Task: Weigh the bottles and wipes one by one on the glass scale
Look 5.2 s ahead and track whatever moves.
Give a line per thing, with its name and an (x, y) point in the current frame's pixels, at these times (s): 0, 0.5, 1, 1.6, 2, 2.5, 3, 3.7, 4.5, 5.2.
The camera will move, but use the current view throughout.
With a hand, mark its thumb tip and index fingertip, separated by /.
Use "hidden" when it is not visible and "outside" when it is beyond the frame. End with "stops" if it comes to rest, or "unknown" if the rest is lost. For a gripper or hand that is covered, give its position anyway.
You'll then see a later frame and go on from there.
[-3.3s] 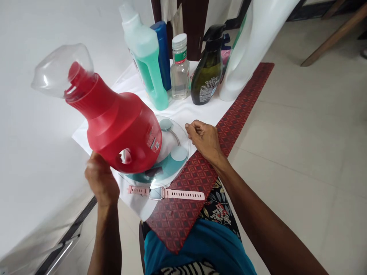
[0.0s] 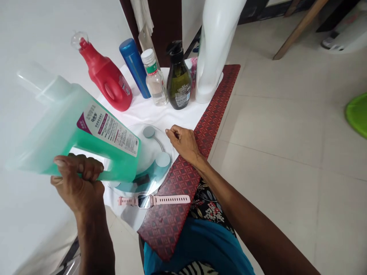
red detergent bottle: (109, 78) (109, 78) (109, 78) (109, 78) (109, 78) (109, 78) (108, 80) (106, 83) (60, 133) (99, 143)
translucent jug of green liquid: (86, 134) (77, 152) (68, 147) (35, 128) (39, 131) (35, 130) stops
left hand: (59, 148)/(77, 174) (82, 179)/(96, 192) (85, 165)/(96, 186) (39, 127)/(43, 145) (32, 129)/(39, 142) (37, 134)/(22, 144) unknown

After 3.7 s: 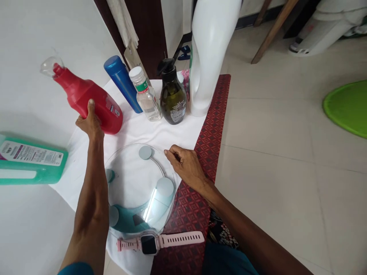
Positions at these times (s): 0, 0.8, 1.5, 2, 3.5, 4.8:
red detergent bottle: (93, 103) (28, 186) (85, 187) (83, 189) (46, 187) hidden
left hand: (87, 99)/(93, 114) outside/(16, 248) (67, 229)/(77, 241) outside/(69, 239) outside/(43, 244) unknown

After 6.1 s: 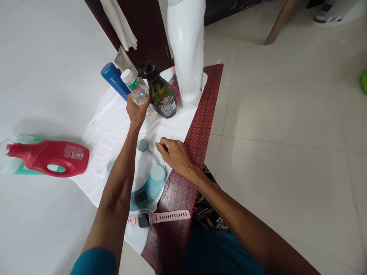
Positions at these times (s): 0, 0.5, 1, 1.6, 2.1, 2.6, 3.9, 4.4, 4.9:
small clear bottle with white cap: (136, 90) (97, 149) (106, 172) (103, 175) (69, 155) hidden (61, 127) stops
blue shampoo bottle: (115, 80) (115, 80) (115, 80) (115, 80) (115, 80) (115, 80) (122, 86) (103, 111) (69, 156)
left hand: (146, 92)/(138, 98) (115, 152)/(102, 148) (124, 179)/(109, 169) (122, 181)/(102, 166) (86, 150)/(71, 154) unknown

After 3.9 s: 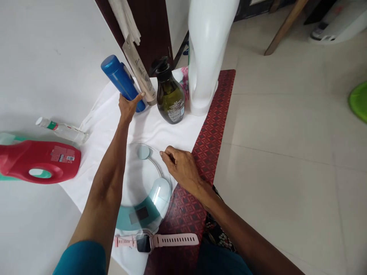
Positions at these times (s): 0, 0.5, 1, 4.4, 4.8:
blue shampoo bottle: (123, 82) (99, 112) (55, 167) (72, 123) (72, 123)
beige cosmetic tube: (139, 70) (139, 70) (139, 70) hidden (143, 104)
right hand: (160, 153)/(168, 162) (161, 152)/(167, 162) (160, 154)/(169, 165) (161, 155)/(161, 161) (161, 154)/(162, 161)

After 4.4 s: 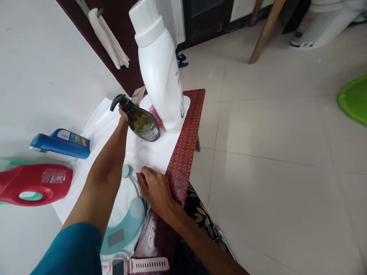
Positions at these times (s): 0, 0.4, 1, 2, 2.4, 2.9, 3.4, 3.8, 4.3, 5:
beige cosmetic tube: hidden (124, 126) (63, 162) (48, 206) (54, 201) (46, 163) (39, 163) stops
dark green pump bottle: (142, 123) (142, 123) (142, 123) (142, 123) (142, 123) (142, 123) (142, 123) (141, 122) (87, 151) (80, 205)
right hand: (138, 174)/(139, 179) (138, 172)/(140, 179) (136, 174)/(142, 183) (134, 173)/(142, 184) (132, 178)/(143, 185) (132, 177)/(142, 186) (136, 174)/(143, 182) (137, 172)/(142, 181) (136, 174)/(143, 183) (135, 178)/(142, 186)

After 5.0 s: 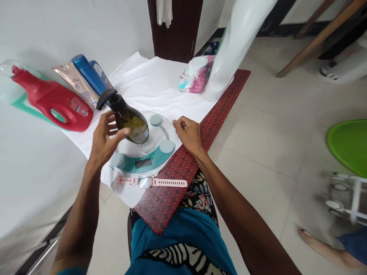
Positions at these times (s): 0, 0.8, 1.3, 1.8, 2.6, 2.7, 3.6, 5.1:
dark green pump bottle: (131, 122) (97, 107) (84, 104) (87, 104) stops
pink and white wipes pack: (196, 75) (196, 75) (196, 75) (196, 75) (181, 66) (180, 65) (136, 134) (136, 134)
left hand: (130, 130)/(120, 115) (114, 116)/(99, 111) (97, 108)/(78, 109) (135, 86)/(109, 67) unknown
right hand: (173, 121)/(178, 130) (172, 120)/(178, 130) (173, 119)/(177, 128) (172, 119)/(175, 127) (173, 118)/(171, 124) (172, 119)/(172, 125) (173, 120)/(178, 130) (174, 118)/(179, 127)

